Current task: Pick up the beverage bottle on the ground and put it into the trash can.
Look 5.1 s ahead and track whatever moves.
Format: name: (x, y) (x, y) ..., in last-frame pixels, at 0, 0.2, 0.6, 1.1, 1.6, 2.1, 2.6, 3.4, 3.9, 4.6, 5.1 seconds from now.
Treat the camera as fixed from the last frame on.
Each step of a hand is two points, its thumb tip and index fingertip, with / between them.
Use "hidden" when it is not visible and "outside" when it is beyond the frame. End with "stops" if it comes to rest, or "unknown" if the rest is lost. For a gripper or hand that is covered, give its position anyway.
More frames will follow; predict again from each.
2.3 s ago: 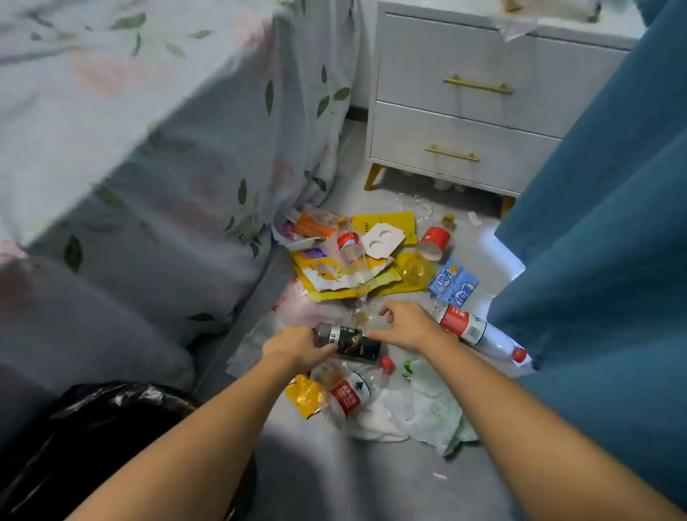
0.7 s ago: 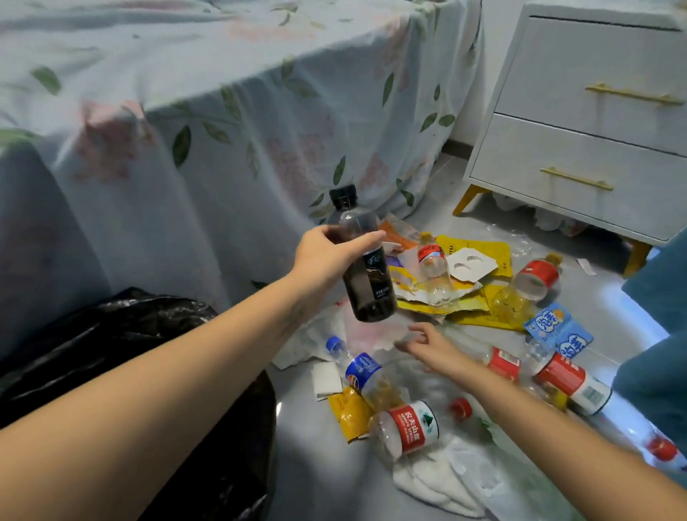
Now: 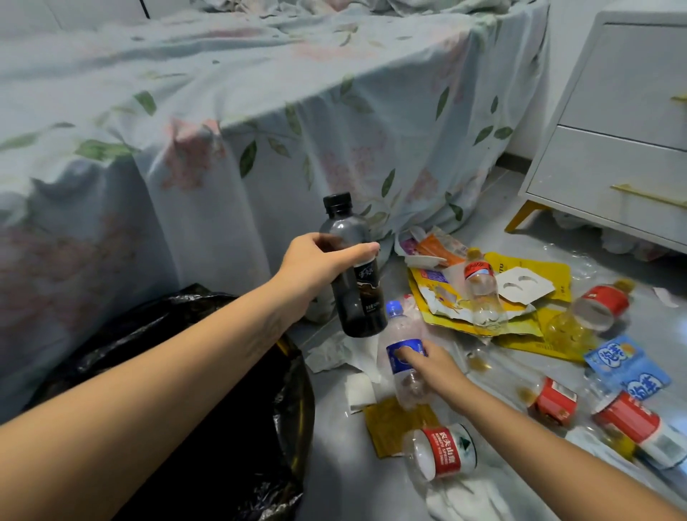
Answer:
dark bottle with black cap: (353, 269) (348, 252) (142, 229) outside outside outside outside stops
Pepsi bottle with blue cap: (406, 354) (415, 331) (319, 301) outside outside outside outside outside outside stops
left hand: (384, 244)/(356, 250) (376, 227)/(349, 227) (201, 199)/(182, 188) outside outside outside outside outside outside (391, 306)/(380, 303) (410, 364)/(407, 348)
right hand: (396, 348)/(399, 351) (399, 316)/(404, 317) (314, 278)/(324, 265) outside outside outside outside (36, 489)/(39, 470) (69, 458)/(75, 445) (426, 368)/(423, 353) (465, 481)/(452, 431)

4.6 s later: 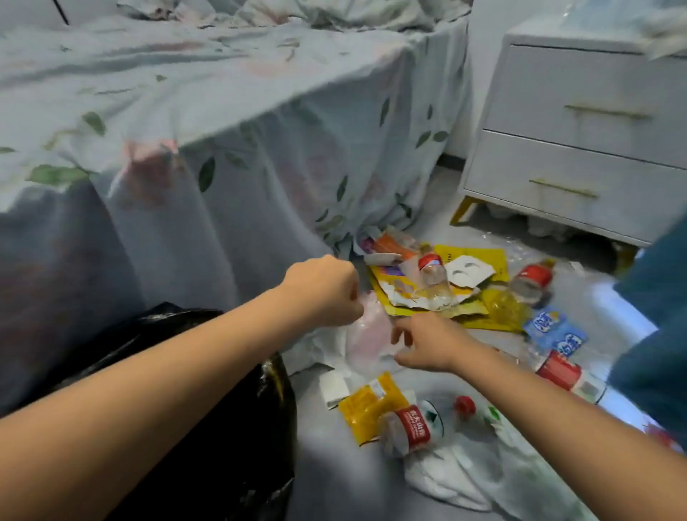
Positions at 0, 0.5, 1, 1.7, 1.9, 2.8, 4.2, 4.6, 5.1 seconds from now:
water bottle with red cap and red-white label: (419, 424) (418, 422) (402, 372) (398, 330) (401, 321) (144, 258) outside outside hidden
clear bottle with yellow cap and red label: hidden (499, 362) (499, 362) (484, 361) (479, 371) (337, 298) hidden hidden hidden
left hand: (359, 301)/(349, 300) (380, 352)/(377, 339) (429, 399)/(410, 348) (424, 340)/(395, 329) (432, 328)/(403, 323) (230, 257)/(213, 264) outside outside unknown
right hand: (395, 354)/(391, 341) (437, 449)/(422, 409) (405, 402)/(397, 349) (468, 379)/(482, 332) (462, 387)/(476, 353) (318, 289)/(327, 280) unknown

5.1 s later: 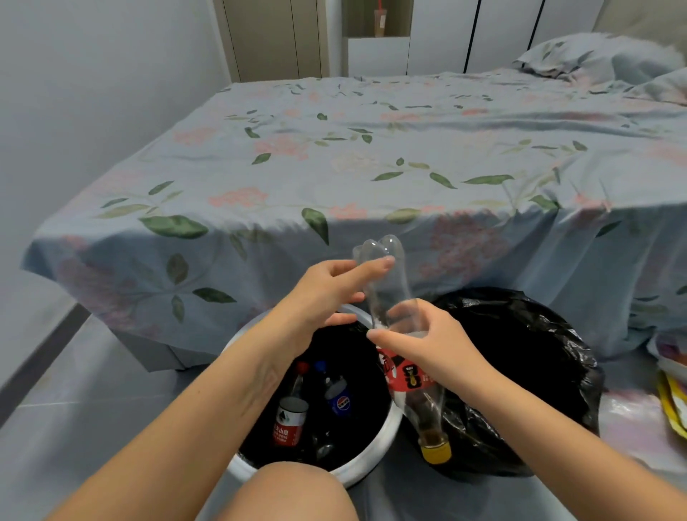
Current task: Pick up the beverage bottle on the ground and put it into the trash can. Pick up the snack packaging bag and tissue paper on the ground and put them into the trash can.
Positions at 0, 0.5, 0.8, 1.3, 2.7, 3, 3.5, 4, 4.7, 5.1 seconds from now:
clear bottle with yellow cap and red label: (401, 352) (331, 317) (297, 365) (296, 417) hidden hidden hidden hidden hidden hidden
yellow snack packet with white card: (590, 495) (590, 495) (590, 495) (590, 495) (579, 490) (626, 510) outside (514, 344) (471, 419) (471, 419)
left hand: (395, 261)/(376, 263) (326, 266)/(297, 251) (316, 338)/(290, 310) (318, 349)/(295, 317) outside/(601, 519) (640, 511)/(611, 462) outside/(683, 408) (509, 362)/(496, 341) (563, 318)/(558, 313) (615, 378)/(592, 375)
right hand: (368, 330)/(385, 314) (412, 355)/(412, 343) (445, 371)/(441, 359) (510, 357)/(501, 351) (587, 498)/(622, 480) (631, 516)/(644, 502) outside (664, 464)/(654, 439) outside/(684, 494) outside

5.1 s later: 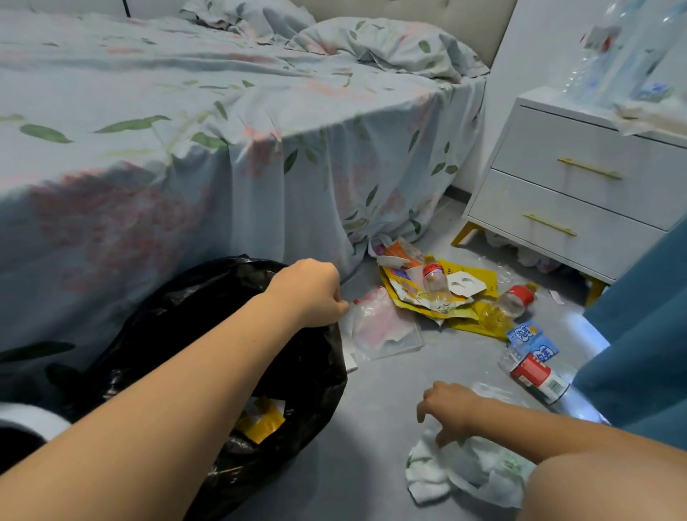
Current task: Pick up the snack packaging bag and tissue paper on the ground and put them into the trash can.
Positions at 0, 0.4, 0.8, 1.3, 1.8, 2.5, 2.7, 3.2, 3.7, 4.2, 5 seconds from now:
crumpled white tissue: (429, 471) (429, 473) (413, 432) (336, 290) (261, 337) (268, 421) stops
small folded white paper: (349, 360) (349, 360) (349, 360) (349, 360) hidden hidden hidden hidden hidden (309, 240) (287, 418)
left hand: (339, 301)/(325, 307) (339, 320)/(330, 324) (307, 293)/(302, 289) (194, 310)/(196, 282) (167, 318)/(168, 302) (183, 329)/(181, 303) stops
right hand: (435, 440)/(418, 412) (438, 471)/(419, 434) (404, 424)/(405, 412) (325, 289)/(328, 285) (243, 339)/(276, 314) (268, 257)/(278, 256) (330, 299)/(335, 292) unknown

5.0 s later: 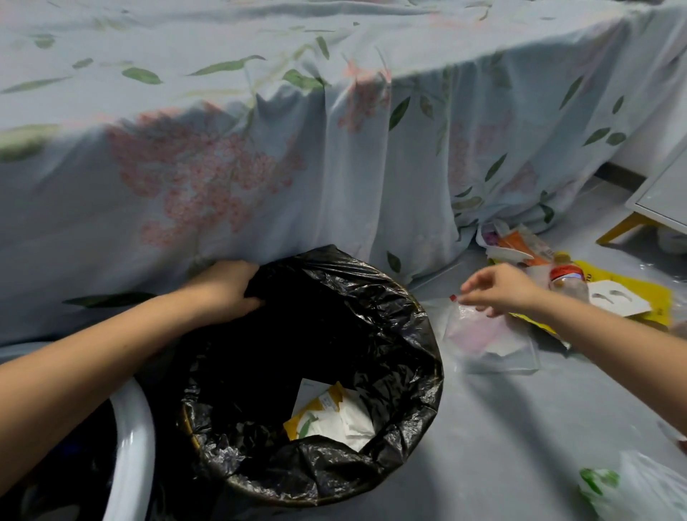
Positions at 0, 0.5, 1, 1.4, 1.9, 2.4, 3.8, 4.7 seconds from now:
frosted zip bag: (494, 348) (482, 342) (464, 344) (468, 327) (467, 219) (392, 315) (341, 434) (341, 434)
pink and red plastic wrapper: (478, 328) (478, 328) (478, 328) (478, 328) (478, 328) (478, 328) (478, 328) (481, 265)
left hand: (265, 299)/(263, 268) (294, 297)/(275, 276) (293, 299)/(274, 277) (292, 299)/(273, 276) (305, 262)/(288, 240) (369, 316)/(385, 290) (368, 272)/(372, 266) (361, 279)/(354, 273)
right hand: (457, 301)/(463, 297) (483, 341)/(520, 346) (465, 361)/(487, 358) (480, 335)/(485, 339) (521, 212)/(510, 205) (441, 258)/(416, 236) (463, 291)/(460, 276) (478, 277)/(479, 287)

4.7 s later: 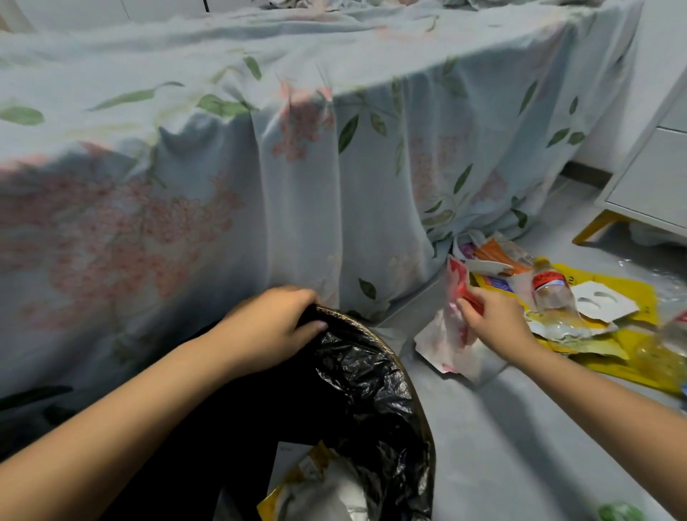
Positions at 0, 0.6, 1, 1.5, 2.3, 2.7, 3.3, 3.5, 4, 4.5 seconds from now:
pink and red plastic wrapper: (459, 301) (364, 358) (319, 371) (288, 500) (278, 450) stops
white packaging tray with pink strip: (445, 346) (445, 346) (445, 346) (445, 346) (445, 339) (446, 333) (466, 247) (392, 232) (217, 272) (85, 355)
clear plastic bags with white string: (485, 365) (485, 365) (485, 365) (485, 365) (466, 376) (468, 367) (466, 351) (448, 348) (348, 338) (444, 243)
left hand: (326, 323)/(319, 317) (419, 362)/(396, 287) (330, 368)/(305, 353) (263, 363)/(271, 308) (306, 328)/(323, 292) (295, 325)/(318, 295) (343, 329)/(328, 261) (298, 274)/(267, 219) (201, 272)/(218, 257) (78, 390)/(146, 272)
right hand: (460, 299)/(463, 311) (418, 298)/(379, 290) (348, 333)/(344, 308) (283, 459)/(304, 410) (433, 370)/(452, 329) (456, 352)/(454, 337) (499, 259)/(490, 259) (436, 251)/(432, 247) (375, 326)/(358, 298) (473, 232)/(470, 210)

